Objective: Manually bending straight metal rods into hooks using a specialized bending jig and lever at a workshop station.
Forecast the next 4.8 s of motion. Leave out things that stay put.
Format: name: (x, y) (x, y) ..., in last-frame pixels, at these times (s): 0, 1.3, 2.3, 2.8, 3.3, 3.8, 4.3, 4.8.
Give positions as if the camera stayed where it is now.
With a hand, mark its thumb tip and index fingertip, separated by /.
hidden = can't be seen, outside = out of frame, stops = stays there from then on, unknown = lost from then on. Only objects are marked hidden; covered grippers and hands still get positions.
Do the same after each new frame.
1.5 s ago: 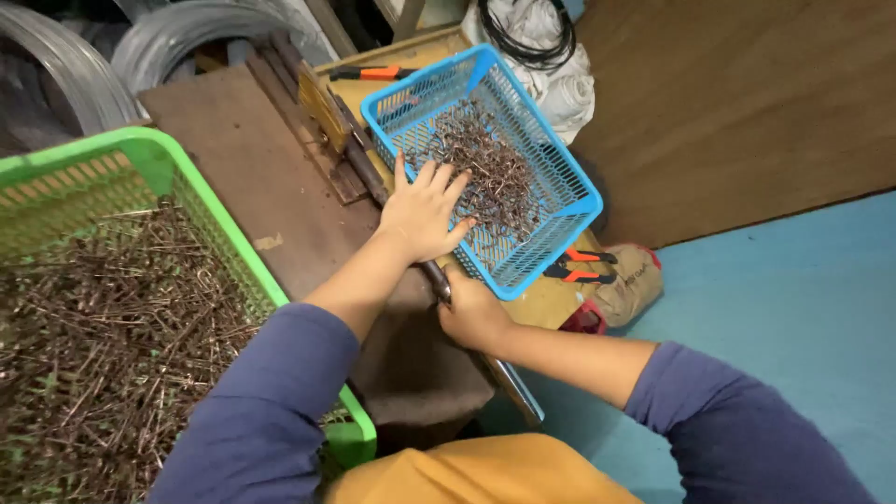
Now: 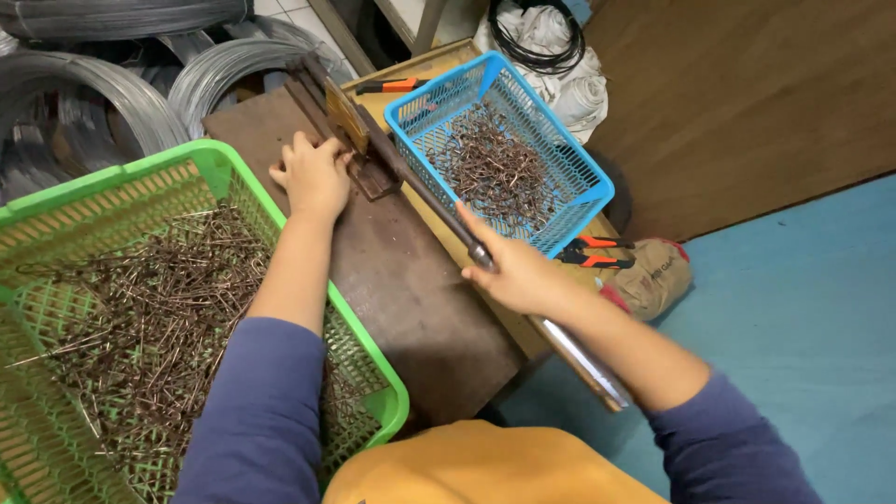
long steel lever with chrome handle: (454, 225) (437, 245) stops
bent copper-colored wire hook: (347, 155) (335, 255) hidden hidden hidden hidden hidden hidden
left hand: (346, 159)/(340, 156) (342, 260)/(339, 269) (323, 381)/(240, 332) (331, 381)/(260, 325) (239, 410)/(269, 338) (262, 399)/(239, 366) (246, 385)/(254, 361) (252, 383)/(254, 373)
right hand: (467, 279)/(457, 205) (447, 287)/(446, 244) (444, 293)/(445, 238) (448, 290)/(448, 244) (449, 291)/(446, 231) stops

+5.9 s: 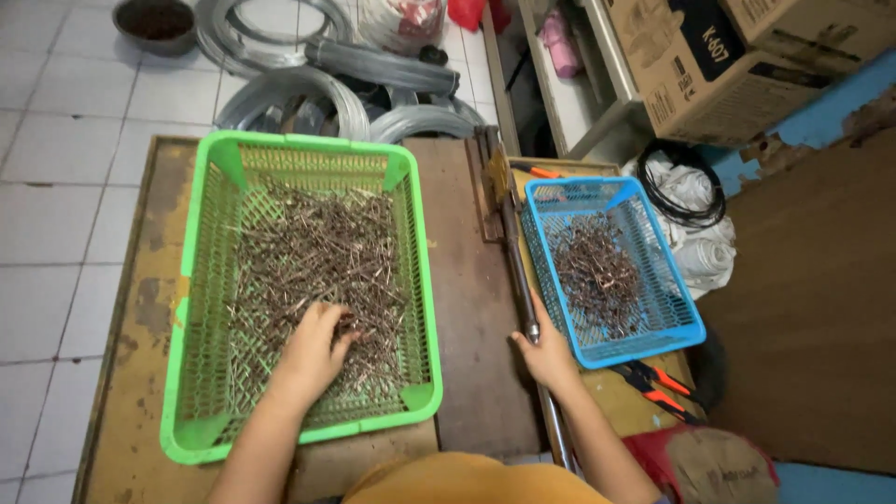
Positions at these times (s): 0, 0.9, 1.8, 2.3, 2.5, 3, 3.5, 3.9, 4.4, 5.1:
long steel lever with chrome handle: (524, 294) (521, 290) (522, 290) (521, 291) (522, 291) (521, 289) (523, 290) (522, 289) (523, 291) (552, 258)
bent copper-colored wire hook: hidden hidden hidden hidden hidden hidden hidden (348, 266) (428, 201) (470, 193)
left hand: (355, 337)/(351, 318) (336, 346)/(364, 299) (343, 340)/(345, 343) (359, 343)/(356, 337) (358, 333)/(355, 328) (345, 322)/(347, 316) (336, 325)/(340, 306) (352, 292)/(354, 267) (414, 213)/(418, 204) (452, 199)/(461, 193)
right hand: (511, 335)/(531, 287) (513, 335)/(531, 288) (513, 335)/(531, 288) (512, 335)/(530, 288) (512, 334)/(530, 287) (512, 334)/(531, 287) (513, 334)/(531, 290) (510, 336)/(530, 291) (512, 335)/(529, 284) (556, 305)/(560, 255)

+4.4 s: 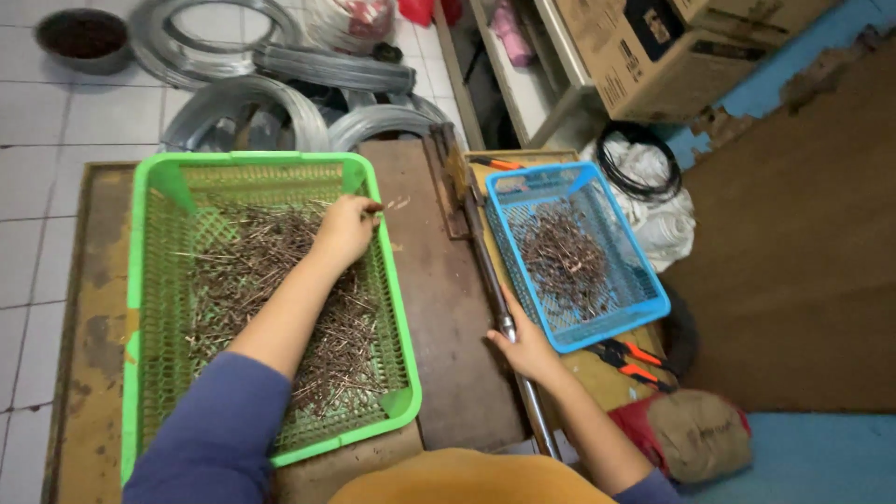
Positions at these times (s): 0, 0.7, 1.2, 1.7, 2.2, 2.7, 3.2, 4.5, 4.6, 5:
long steel lever with chrome handle: (494, 287) (518, 253) (516, 265) (506, 276) (495, 282) (493, 279) (499, 297) stops
bent copper-colored wire hook: (391, 206) (435, 192) (440, 196) (444, 195) (453, 195) stops
left hand: (378, 219)/(381, 210) (417, 200)/(425, 193) (434, 201)/(434, 186) (435, 203)/(434, 192) (445, 203)/(438, 189) (446, 202)/(439, 190) (545, 277)/(553, 238) (546, 290)/(554, 253) (545, 289)/(553, 250) (539, 277)/(547, 241)
right hand: (488, 332)/(500, 279) (526, 300)/(525, 248) (519, 311)/(521, 258) (508, 323)/(512, 267) (493, 325)/(503, 281) (491, 323)/(500, 279) (476, 330)/(501, 291) (489, 322)/(496, 309) (490, 323)/(496, 310) (488, 319)/(495, 295)

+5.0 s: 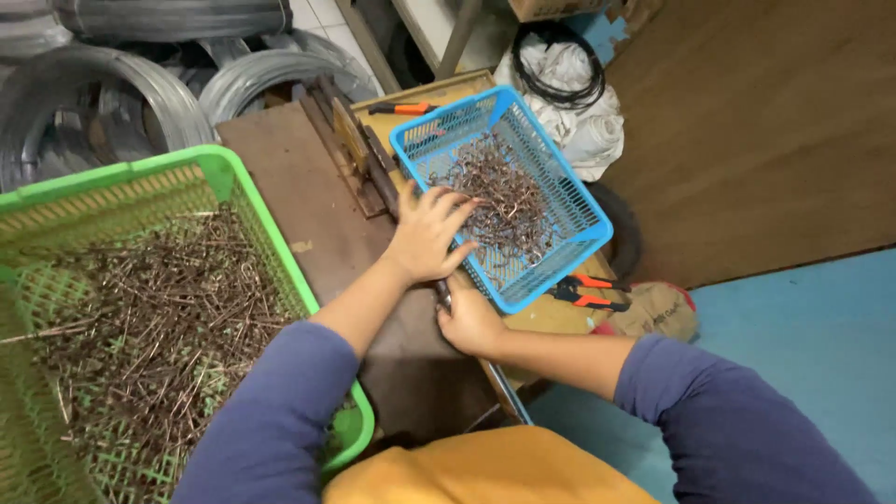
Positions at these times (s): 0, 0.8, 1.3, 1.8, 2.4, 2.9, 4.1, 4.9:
long steel lever with chrome handle: (435, 280) (418, 248) (443, 216) (438, 230) (423, 268) (420, 261) stops
bent copper-colored wire hook: (354, 175) (352, 168) (354, 180) (323, 202) (362, 207) (381, 188) hidden hidden
left hand: (478, 245)/(478, 200) (350, 173)/(344, 170) (353, 183)/(347, 181) (318, 210)/(319, 206) (335, 231)/(339, 226) (376, 208)/(383, 178) (296, 306)/(239, 277) (276, 367)/(282, 358)
right hand: (434, 303)/(436, 274) (440, 316)/(430, 253) (464, 278)/(436, 197) (459, 299)/(430, 218) (435, 316)/(426, 255) (437, 311)/(425, 254) (433, 315)/(432, 254) (429, 308)/(440, 250)

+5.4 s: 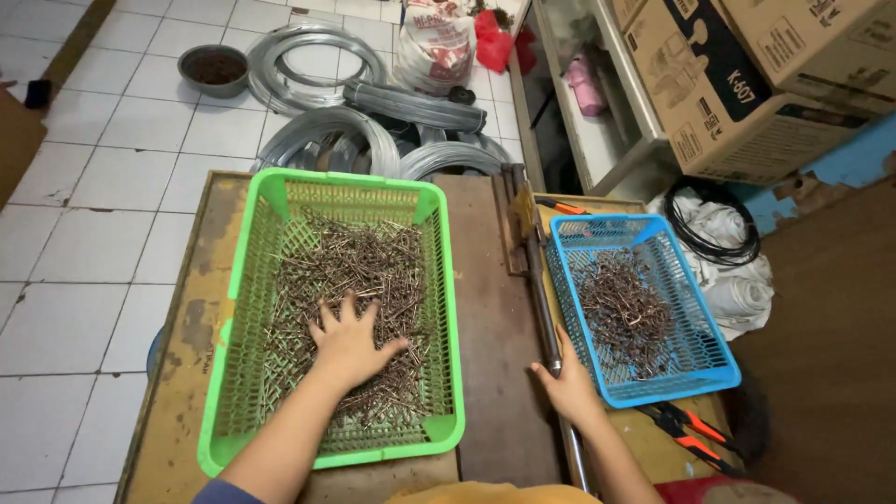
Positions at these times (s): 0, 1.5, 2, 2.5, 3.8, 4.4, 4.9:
left hand: (411, 338)/(377, 299) (383, 329)/(390, 281) (390, 320)/(403, 313) (362, 309)/(367, 298) (384, 329)/(389, 315) (373, 309)/(383, 312) (381, 334)/(381, 304)
right hand: (534, 364)/(558, 325) (539, 363)/(556, 329) (537, 362)/(558, 337) (537, 363)/(556, 338) (538, 367)/(557, 343) (531, 359)/(548, 339) (533, 360)/(547, 345)

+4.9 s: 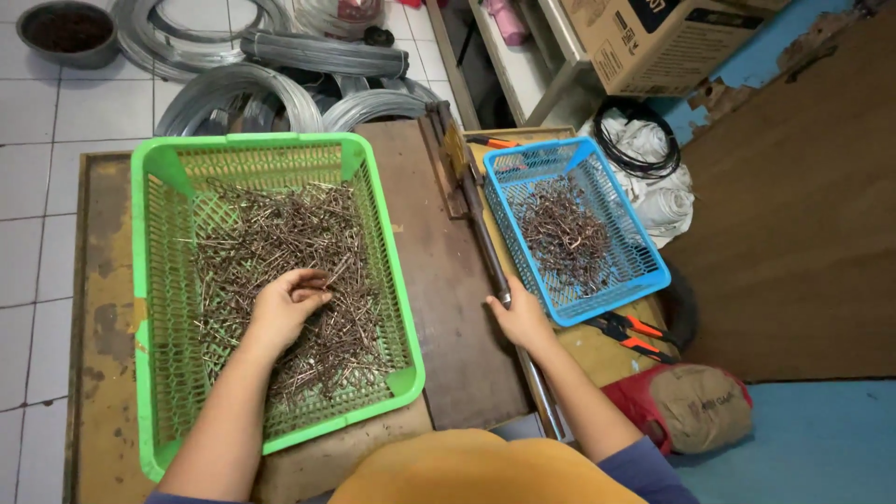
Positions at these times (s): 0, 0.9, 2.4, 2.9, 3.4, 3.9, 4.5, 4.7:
long steel lever with chrome handle: (491, 260) (492, 260) (529, 220) (530, 215) (517, 240) (502, 255) (504, 272) (501, 282)
bent copper-colored wire hook: (335, 274) (373, 249) (437, 183) (438, 180) (454, 182) (457, 179) (460, 170) (460, 170)
left hand: (330, 301)/(323, 271) (357, 262)/(362, 253) (416, 191)/(422, 186) (424, 185)/(426, 181) (446, 188)/(445, 179) (445, 187)/(445, 179) (542, 242)/(551, 207) (551, 264)/(563, 224)
right hand: (487, 299)/(499, 282) (489, 301)/(502, 257) (539, 267)/(529, 209) (538, 255)/(531, 205) (525, 287)/(519, 232) (507, 302)/(506, 250) (498, 306)/(515, 278) (493, 314)/(514, 295)

